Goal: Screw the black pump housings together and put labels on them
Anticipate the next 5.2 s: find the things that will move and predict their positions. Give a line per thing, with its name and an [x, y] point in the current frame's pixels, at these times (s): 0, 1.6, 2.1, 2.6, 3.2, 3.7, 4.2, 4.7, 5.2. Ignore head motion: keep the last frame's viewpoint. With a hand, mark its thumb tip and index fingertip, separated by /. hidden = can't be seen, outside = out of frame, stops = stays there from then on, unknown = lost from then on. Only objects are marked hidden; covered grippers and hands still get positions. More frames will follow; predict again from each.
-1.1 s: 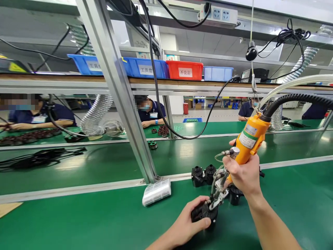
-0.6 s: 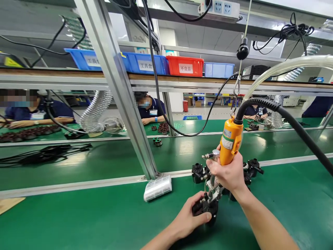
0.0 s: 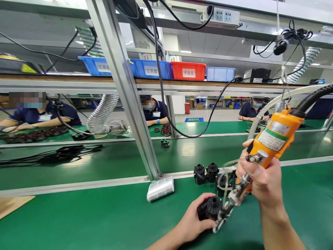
orange electric screwdriver: [266, 147] hidden hidden hidden [246, 144] [228, 148] [272, 143] [237, 147] [217, 154]
black pump housing: [210, 209] [237, 196] hidden hidden hidden hidden hidden hidden hidden
black pump housing: hidden outside outside [197, 215] [204, 207] [205, 209] [212, 211] [210, 215] [211, 217]
left hand: [219, 227]/[216, 198] [211, 220]/[212, 207] outside [196, 216]/[196, 200] [208, 205]/[208, 195] [210, 204]/[209, 198] [214, 242]/[211, 200] [219, 241]/[215, 189] [218, 243]/[217, 194]

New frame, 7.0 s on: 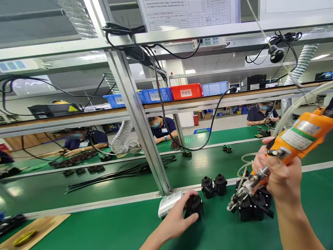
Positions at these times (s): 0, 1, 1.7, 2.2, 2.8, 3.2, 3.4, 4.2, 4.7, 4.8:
orange electric screwdriver: [291, 144] [224, 157] [252, 155] [228, 158] [215, 166] [235, 157] outside outside [250, 150] [241, 151]
black pump housing: [194, 207] [212, 226] [219, 229] [220, 227] [219, 231] [223, 227] [234, 221] [245, 227] stops
black pump housing: hidden hidden hidden hidden hidden hidden [243, 180] [241, 168] [204, 222] [203, 225]
left hand: [199, 213]/[199, 196] [219, 229]/[219, 211] [226, 247]/[222, 212] [229, 244]/[226, 217] [226, 244]/[227, 219] [231, 243]/[224, 203] [240, 247]/[228, 193] [238, 166]/[240, 164] [209, 224]/[210, 212] [209, 230]/[211, 211]
right hand: [260, 153]/[265, 143] [200, 182]/[215, 171] [226, 178]/[235, 157] [202, 182]/[214, 162] [186, 199]/[204, 181] [213, 181]/[226, 159] outside/[303, 145] [326, 157]/[301, 142] [224, 167]/[234, 153] [216, 167]/[226, 155]

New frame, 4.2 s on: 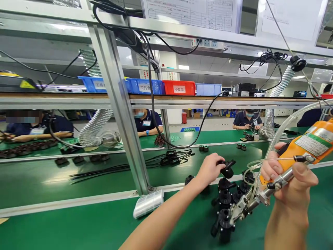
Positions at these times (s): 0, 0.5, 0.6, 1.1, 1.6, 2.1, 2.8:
orange electric screwdriver: [301, 151] [236, 153] [228, 153] [224, 154] [211, 159] [247, 160] [214, 159]
black pump housing: [226, 169] [185, 222] [183, 226] [180, 225] [182, 225] [185, 228] [188, 230]
left hand: [223, 168]/[225, 166] [188, 226]/[191, 214] [188, 232]/[191, 213] [193, 234]/[194, 213] [193, 235]/[194, 214] [200, 247]/[199, 217] [201, 247]/[198, 215]
right hand: [294, 162]/[278, 149] [210, 167]/[221, 154] [203, 167]/[213, 156] [199, 171]/[212, 156] [184, 179]/[199, 167] [223, 163]/[235, 153] [187, 180]/[202, 160]

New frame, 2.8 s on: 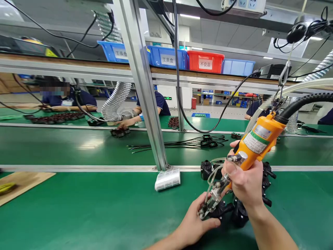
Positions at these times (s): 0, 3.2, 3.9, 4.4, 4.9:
orange electric screwdriver: [252, 146] [289, 148] [263, 141] [241, 142] [318, 145]
black pump housing: hidden [185, 215] [210, 204] [210, 206] [217, 210]
left hand: [219, 224]/[214, 196] [189, 216]/[188, 198] [219, 203]/[215, 190] [219, 202]/[217, 192] [221, 232]/[220, 196]
right hand: [222, 164]/[234, 146] [258, 158]/[268, 144] [232, 152]/[242, 142] [216, 156]/[228, 149] [277, 156]/[282, 142]

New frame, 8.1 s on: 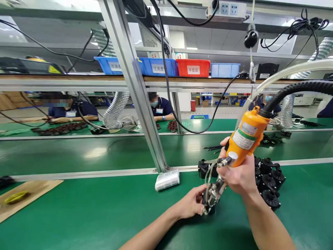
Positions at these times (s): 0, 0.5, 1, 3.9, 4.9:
orange electric screwdriver: [242, 144] [229, 140] [211, 145] hidden hidden
black pump housing: hidden hidden hidden outside [196, 205]
right hand: [209, 169]/[223, 146] [204, 162]/[214, 146] [188, 175]/[201, 157] unknown

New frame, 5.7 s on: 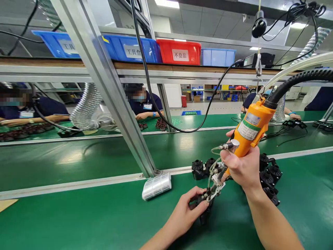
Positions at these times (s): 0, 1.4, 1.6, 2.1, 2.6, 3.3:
orange electric screwdriver: [247, 135] [249, 138] [281, 134] [238, 144] [212, 152] [270, 135]
black pump housing: [202, 208] [203, 209] [210, 210] [208, 215] [207, 218] [204, 208]
left hand: [210, 201]/[208, 200] [207, 223]/[207, 195] [213, 239]/[210, 194] [219, 238]/[215, 189] [218, 238]/[216, 197] [202, 213]/[208, 194]
right hand: [220, 149]/[228, 137] [219, 152]/[231, 137] [248, 151]/[256, 132] [202, 166]/[218, 146] [177, 186]/[199, 171] [236, 147]/[248, 135]

